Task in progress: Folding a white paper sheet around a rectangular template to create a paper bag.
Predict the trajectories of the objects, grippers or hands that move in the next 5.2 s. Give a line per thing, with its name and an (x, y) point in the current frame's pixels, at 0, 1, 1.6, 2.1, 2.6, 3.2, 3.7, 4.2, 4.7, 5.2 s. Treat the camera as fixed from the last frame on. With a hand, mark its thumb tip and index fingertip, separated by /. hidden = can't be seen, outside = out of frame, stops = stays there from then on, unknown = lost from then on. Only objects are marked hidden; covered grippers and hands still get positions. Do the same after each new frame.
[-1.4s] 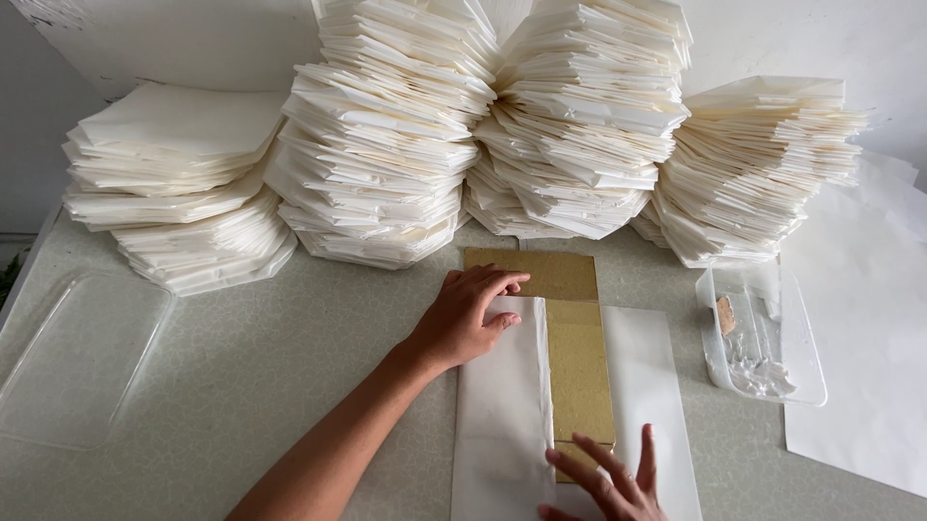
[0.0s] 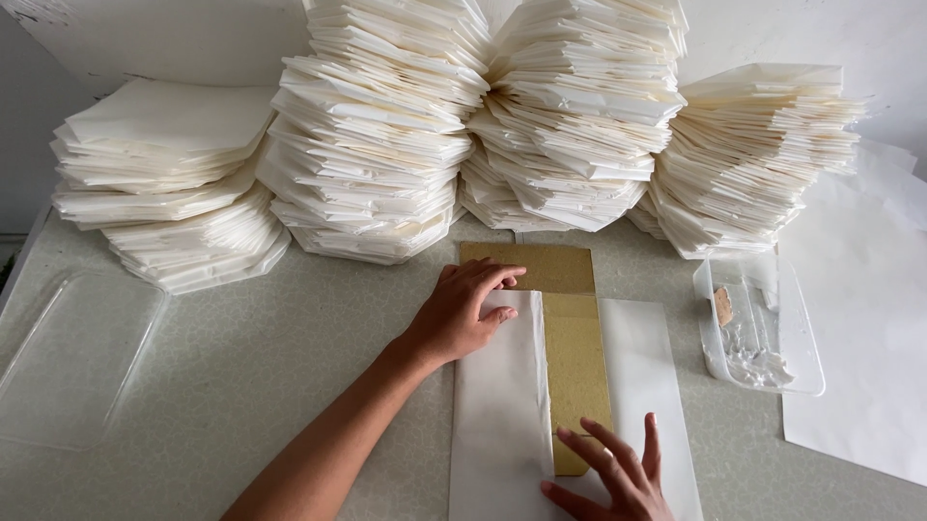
white paper sheet: (539, 417) (538, 415) (538, 414) (542, 412) (544, 411) (545, 412) (539, 413) (534, 408) (523, 408) (519, 410)
right hand: (547, 489)/(565, 437) (544, 512)/(545, 456) (624, 492)/(610, 452) (732, 438)/(750, 409) (713, 429)/(717, 400) (708, 420)/(704, 392) (664, 381)/(668, 330) (559, 370)/(579, 295) (526, 372)/(545, 295) (518, 391)/(542, 305)

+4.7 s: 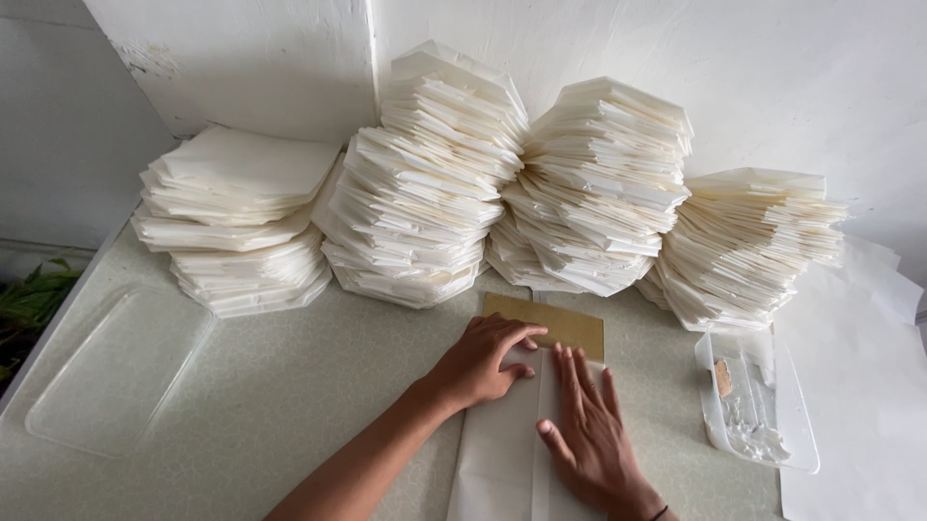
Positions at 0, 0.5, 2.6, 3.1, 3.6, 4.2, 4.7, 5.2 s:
right hand: (540, 422)/(560, 351) (531, 440)/(557, 360) outside/(535, 492) outside unknown

